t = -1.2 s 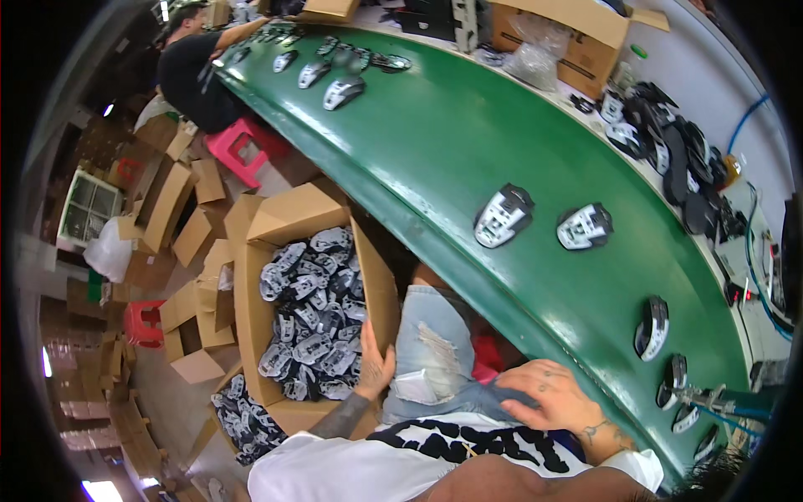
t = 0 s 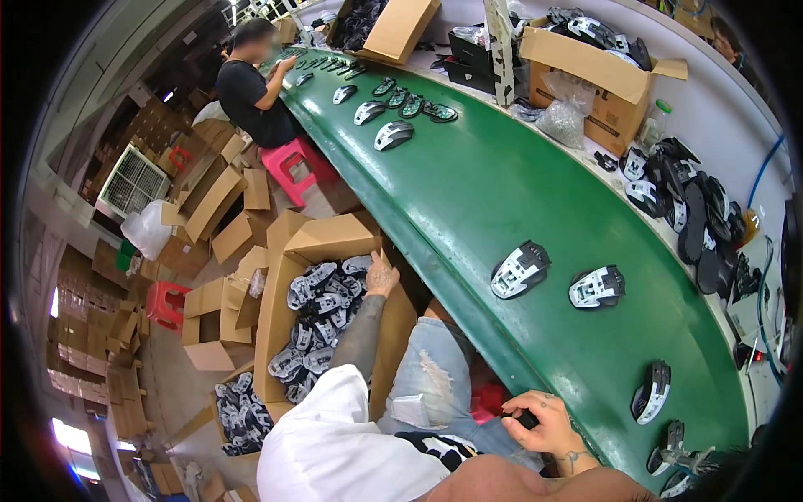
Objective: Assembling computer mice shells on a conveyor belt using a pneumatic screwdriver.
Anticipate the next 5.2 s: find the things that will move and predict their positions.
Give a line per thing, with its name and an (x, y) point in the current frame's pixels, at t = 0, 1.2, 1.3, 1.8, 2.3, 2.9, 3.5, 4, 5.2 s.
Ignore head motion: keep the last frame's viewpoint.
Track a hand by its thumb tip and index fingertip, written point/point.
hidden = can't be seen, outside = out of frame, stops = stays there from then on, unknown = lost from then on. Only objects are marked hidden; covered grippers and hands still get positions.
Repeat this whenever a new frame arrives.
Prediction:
open cardboard box of mouse shells: (329, 324) (339, 308) (331, 306) (309, 312) (331, 317) (318, 327) stops
left hand: (395, 265)/(372, 252) (385, 262)/(372, 247) (383, 258)/(366, 241) (368, 248)/(367, 253) (403, 268)/(392, 263) (361, 268)/(363, 260) (319, 247)/(377, 201) (491, 280)/(576, 286) (467, 230)/(449, 241)
right hand: (506, 419)/(510, 407) (495, 417)/(497, 409) (497, 422)/(498, 413) (498, 421)/(500, 414) (502, 418)/(506, 411) (495, 428)/(497, 419) (506, 423)/(508, 412) (505, 412)/(517, 365) (490, 418)/(491, 409)

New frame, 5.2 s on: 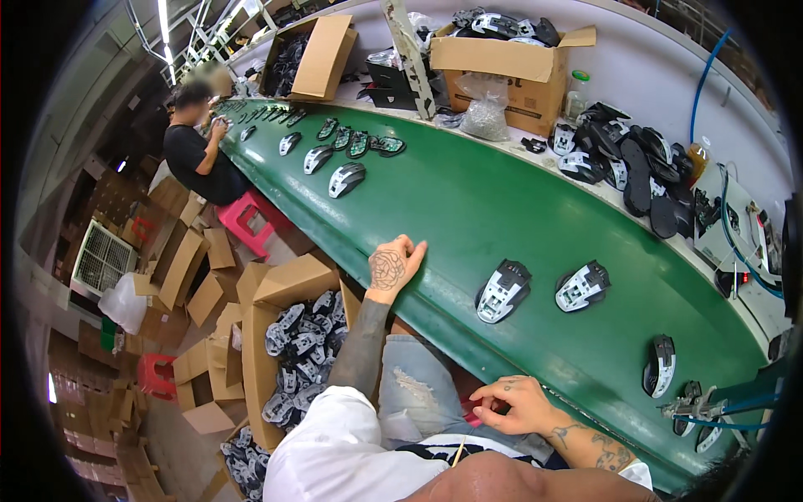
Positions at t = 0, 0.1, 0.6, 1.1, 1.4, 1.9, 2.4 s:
left hand: (424, 239)/(411, 253) (427, 242)/(414, 251) (432, 249)/(419, 254) (432, 248)/(420, 254) (430, 245)/(419, 251) (430, 248)/(421, 253) (439, 236)/(429, 227)

